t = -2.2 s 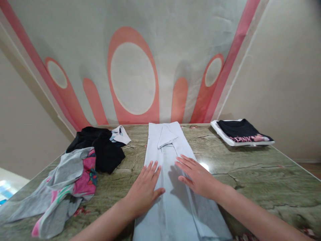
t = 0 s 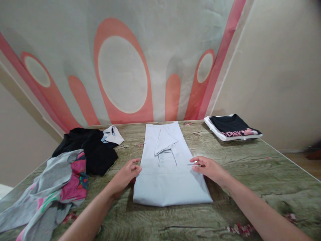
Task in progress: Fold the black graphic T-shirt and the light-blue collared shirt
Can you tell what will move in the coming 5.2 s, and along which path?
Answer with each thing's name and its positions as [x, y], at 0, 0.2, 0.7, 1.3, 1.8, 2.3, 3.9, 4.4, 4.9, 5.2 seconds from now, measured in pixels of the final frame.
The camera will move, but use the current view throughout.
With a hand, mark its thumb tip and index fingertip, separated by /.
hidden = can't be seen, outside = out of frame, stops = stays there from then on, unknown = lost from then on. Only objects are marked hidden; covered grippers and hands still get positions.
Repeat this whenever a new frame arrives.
light-blue shirt: [168, 167] [168, 166] [167, 171] [167, 171] [167, 170] [168, 169] [166, 166] [169, 193] [168, 194] [167, 159]
left hand: [142, 165]/[141, 159] [139, 180]/[137, 170] [140, 197]/[139, 177] [140, 176]/[142, 171] [140, 176]/[142, 166] [139, 175]/[143, 167] [133, 199]/[151, 186] outside [130, 235]/[140, 236] [140, 149]/[140, 148]
right hand: [193, 167]/[191, 162] [199, 175]/[194, 169] [201, 184]/[196, 181] [197, 175]/[195, 173] [195, 171]/[195, 170] [196, 170]/[195, 167] [206, 190]/[191, 184] outside/[211, 234] [227, 227]/[217, 239] [192, 144]/[191, 145]

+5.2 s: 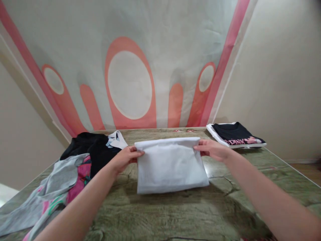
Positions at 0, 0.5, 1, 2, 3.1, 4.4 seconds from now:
light-blue shirt: [171, 166] [168, 164] [169, 165] [171, 165] [163, 184] [159, 183]
left hand: [145, 156]/[145, 154] [149, 153]/[147, 150] [144, 163]/[139, 157] [181, 216]/[175, 181] [168, 178]/[162, 163] [154, 158]/[156, 158]
right hand: [195, 152]/[194, 152] [186, 152]/[185, 150] [193, 160]/[193, 157] [180, 206]/[173, 180] [190, 183]/[185, 183] [189, 168]/[187, 168]

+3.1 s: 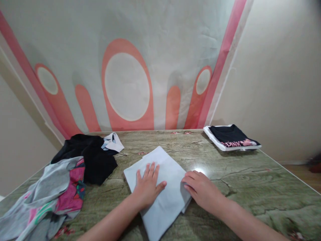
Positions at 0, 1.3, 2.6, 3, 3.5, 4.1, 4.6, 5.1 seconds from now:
light-blue shirt: [160, 187] [156, 186] [210, 193] [175, 190] [176, 189] [187, 198] [190, 198] [185, 196]
left hand: [165, 181]/[159, 166] [151, 161]/[153, 160] [189, 184]/[189, 189] [125, 175]/[127, 170] [144, 198]/[148, 179] [170, 161]/[164, 156] [163, 158]/[166, 155] [124, 155]/[123, 156]
right hand: [187, 186]/[182, 186] [187, 171]/[185, 170] [220, 138]/[217, 139] [157, 138]/[153, 136] [201, 195]/[199, 175] [200, 162]/[195, 162] stops

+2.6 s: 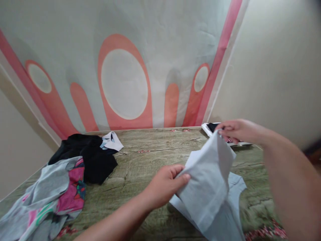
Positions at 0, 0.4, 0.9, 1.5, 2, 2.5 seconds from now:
light-blue shirt: [211, 187] [176, 186] [177, 185] [188, 193] [190, 193] [186, 191]
left hand: [191, 179]/[191, 184] [126, 173]/[128, 168] [146, 195]/[150, 177] [170, 158]/[165, 154] [164, 155]/[166, 153] [125, 154]/[123, 155]
right hand: [219, 134]/[216, 135] [157, 136]/[153, 134] [201, 190]/[199, 171] [199, 158]/[195, 158] stops

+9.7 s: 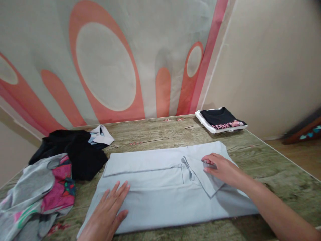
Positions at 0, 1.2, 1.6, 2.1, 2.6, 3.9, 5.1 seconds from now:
light-blue shirt: [168, 187] [175, 188] [174, 187] [176, 189] [175, 188] [173, 188] [179, 186]
left hand: [126, 209]/[131, 187] [123, 208]/[129, 187] [116, 176]/[118, 168] [110, 171]/[114, 167] [111, 180]/[115, 177] [120, 168]/[125, 158] [179, 175]/[190, 165]
right hand: [205, 168]/[203, 162] [225, 208]/[215, 204] [223, 200]/[216, 200] [225, 188]/[219, 186] [218, 189]/[214, 187] [190, 167]/[183, 166] [243, 220]/[225, 208]

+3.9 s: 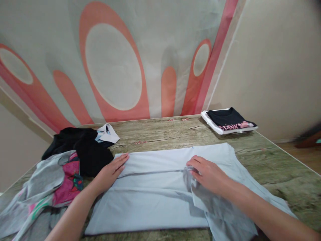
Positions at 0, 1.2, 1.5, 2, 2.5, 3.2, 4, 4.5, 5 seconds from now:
light-blue shirt: [178, 189] [184, 187] [184, 188] [184, 187] [183, 187] [184, 187] [186, 186] [186, 185] [185, 184]
left hand: [125, 166]/[129, 157] [184, 177]/[195, 167] [185, 176]/[195, 171] [185, 176]/[195, 173] [185, 176]/[195, 173] [185, 178]/[196, 171] [186, 178]/[195, 174] [183, 179]/[195, 174] [195, 162]/[189, 165]
right hand: [195, 169]/[189, 167] [253, 227]/[234, 214] [244, 189]/[239, 180] [237, 166]/[234, 161] [220, 146]/[228, 150] [247, 185]/[236, 179] [243, 177]/[234, 175] [215, 147]/[212, 149] [222, 157]/[212, 151]

